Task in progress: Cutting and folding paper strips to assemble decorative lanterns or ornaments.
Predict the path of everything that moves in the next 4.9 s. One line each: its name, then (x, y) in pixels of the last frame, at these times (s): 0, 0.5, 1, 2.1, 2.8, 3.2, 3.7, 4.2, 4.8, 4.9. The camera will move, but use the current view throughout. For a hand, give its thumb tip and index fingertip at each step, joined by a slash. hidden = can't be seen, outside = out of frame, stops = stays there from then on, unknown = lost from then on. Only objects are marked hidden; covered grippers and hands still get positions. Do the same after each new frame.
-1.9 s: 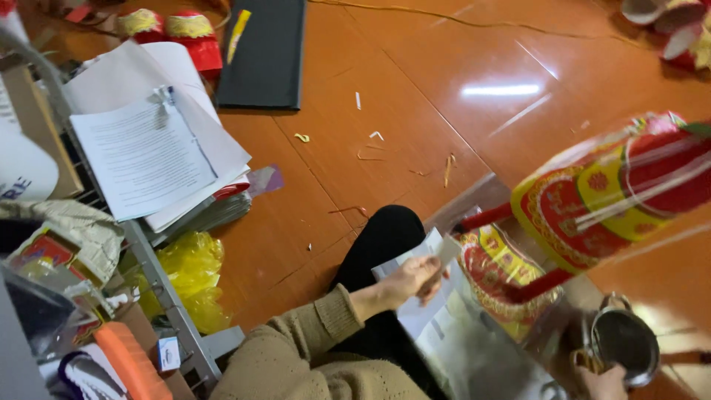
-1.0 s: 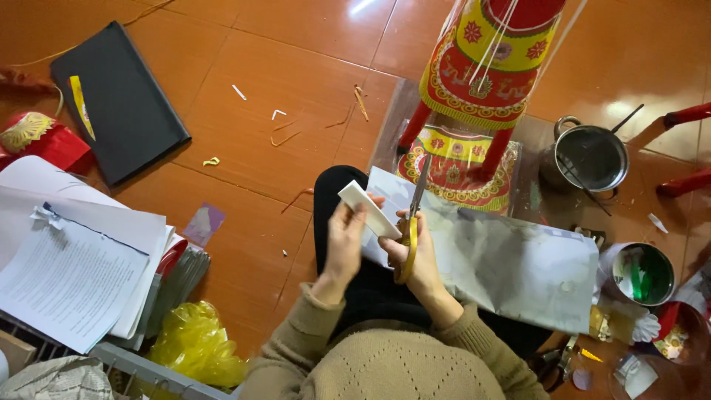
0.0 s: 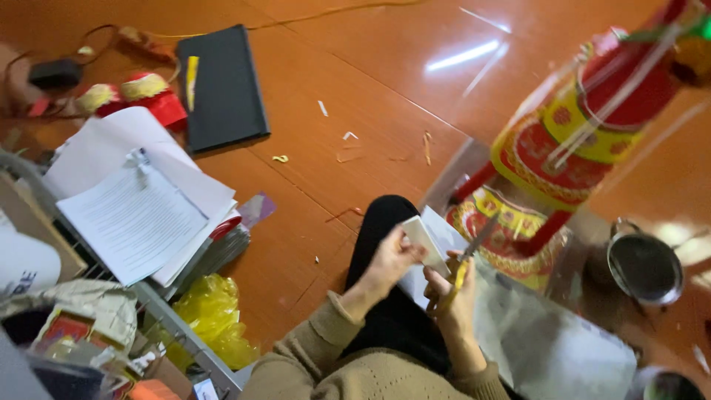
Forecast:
folded white paper strip: (425, 244) (420, 231) (397, 224) (373, 211) (374, 213) (376, 228) (379, 239) (375, 232) (376, 222) (377, 218)
yellow-handled scissors: (467, 258) (467, 253) (443, 253) (398, 272) (397, 272) (402, 268) stops
left hand: (423, 252)/(424, 229) (423, 248)/(426, 236) (408, 241)/(397, 237) (388, 227)/(378, 227) (388, 228)/(377, 220) (390, 231)/(385, 235) (396, 234)/(389, 240) (408, 238)/(395, 224) (407, 242)/(395, 230) (403, 240)/(390, 228)
right hand: (428, 274)/(449, 254) (437, 270)/(452, 248) (415, 257)/(432, 243) (383, 277)/(385, 265) (385, 289)/(385, 272) (385, 283)/(386, 268) (394, 279)/(388, 271) (387, 285)/(386, 273) stops

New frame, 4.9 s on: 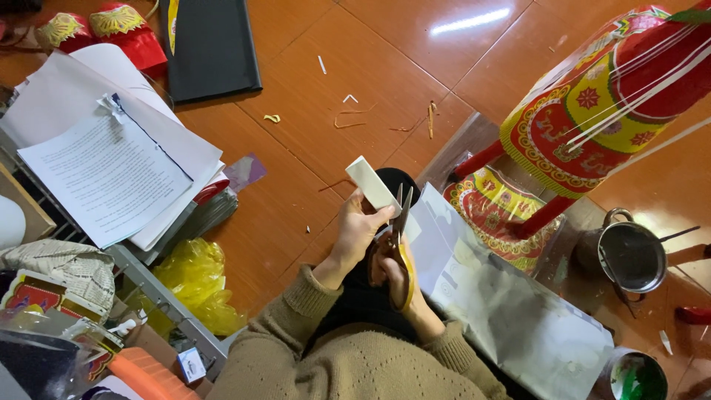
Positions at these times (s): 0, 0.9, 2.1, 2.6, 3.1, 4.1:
folded white paper strip: (373, 186) (387, 180) (388, 195) (384, 200) (379, 200) (383, 208)
left hand: (401, 210)/(387, 196) (391, 209)/(378, 180) (385, 231)/(385, 189) (387, 205)/(380, 204) (382, 198)/(371, 183) (389, 195)/(379, 195)

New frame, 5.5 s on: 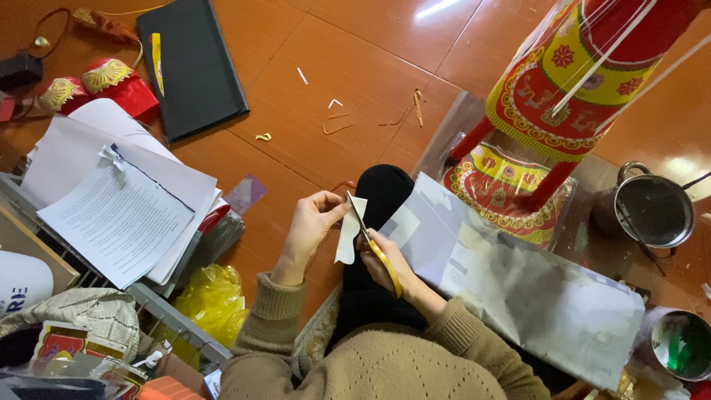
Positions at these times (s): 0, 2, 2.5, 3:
folded white paper strip: (350, 230) hidden hidden (371, 228)
large folded grey patterned sheet: (511, 283) (511, 283) (511, 283) (500, 299)

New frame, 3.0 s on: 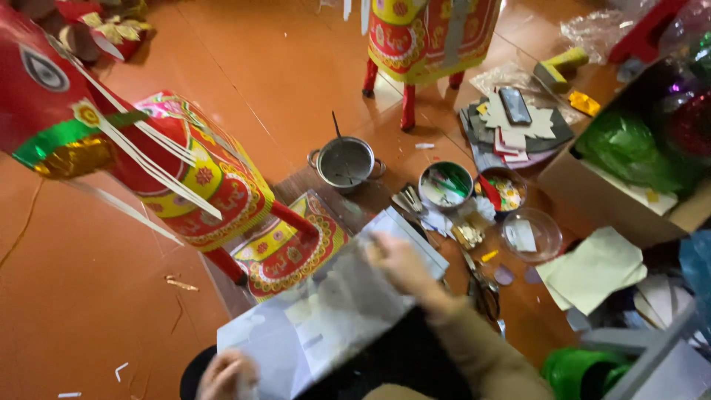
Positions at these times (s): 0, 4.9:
large folded grey patterned sheet: (331, 306) (351, 294)
right hand: (367, 249)/(367, 233) (481, 117)/(483, 109)

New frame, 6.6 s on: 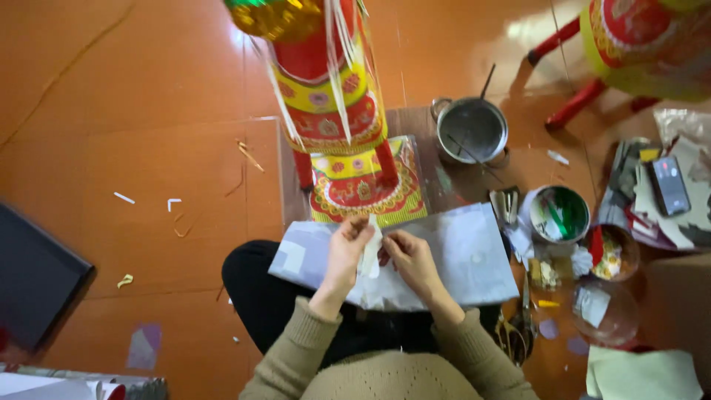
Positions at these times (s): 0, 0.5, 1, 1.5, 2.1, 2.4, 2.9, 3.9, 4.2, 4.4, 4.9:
folded white paper strip: (371, 247) (296, 247) (246, 327) (228, 317) (306, 216) (300, 220) (305, 237) (352, 281) (351, 268) (349, 268) (347, 273)
yellow-handled scissors: (508, 333) (508, 333) (508, 333) (508, 333) (508, 333) (508, 333) (504, 324) (520, 282) (389, 255) (376, 259) (378, 261)
large folded grey patterned sheet: (391, 262) (395, 254) (355, 278) (353, 271) (356, 269) (350, 271) (366, 268) stops
left hand: (377, 227)/(375, 224) (302, 250)/(294, 254) (250, 318)/(246, 320) (233, 309)/(226, 307) (307, 223)/(297, 227) (303, 224)/(297, 229) (306, 229)/(305, 228) (352, 266)/(354, 269) (355, 262)/(352, 264) (352, 264)/(349, 264) (341, 255)/(341, 254)
right hand: (386, 241)/(379, 244) (408, 208)/(418, 213) (404, 209)/(415, 223) (407, 210)/(415, 219) (405, 221)/(414, 223) (427, 237)/(428, 224) (519, 320)/(506, 327) (502, 300)/(527, 275) (377, 282)/(392, 246) (356, 284)/(374, 249) (352, 285)/(370, 252)

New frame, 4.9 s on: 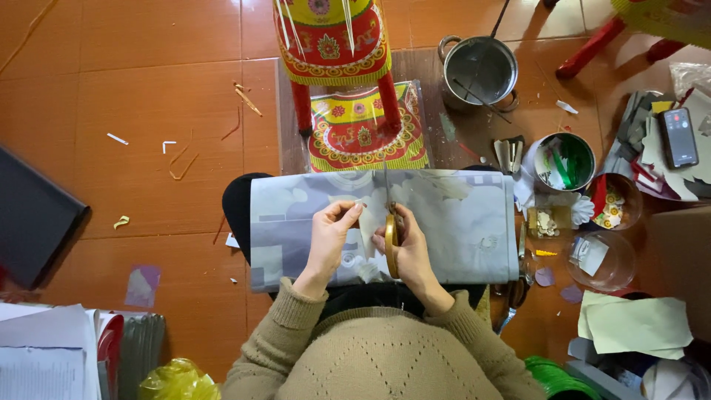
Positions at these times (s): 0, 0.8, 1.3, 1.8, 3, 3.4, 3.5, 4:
folded white paper strip: (367, 226) (330, 225) (385, 230) (406, 218) hidden hidden hidden hidden
yellow-handled scissors: (391, 219) (378, 233) (395, 243) (397, 257) stops
smartphone: (679, 137) (679, 137) (679, 137) (679, 137) (671, 125) (675, 131) (679, 139) (601, 269)
large folded grey patterned sheet: (383, 228) (383, 228) (383, 228) (399, 224) (471, 192) stops
left hand: (361, 206)/(360, 205) (328, 201)/(331, 200) (401, 211)/(403, 212) (423, 206)/(422, 210) unknown
right hand: (371, 239)/(390, 206) (402, 250)/(406, 231) (443, 266)/(443, 246) (522, 210)/(526, 194) (659, 131)/(694, 109) (662, 145)/(695, 107) (666, 154)/(691, 117) (585, 274)/(583, 254)

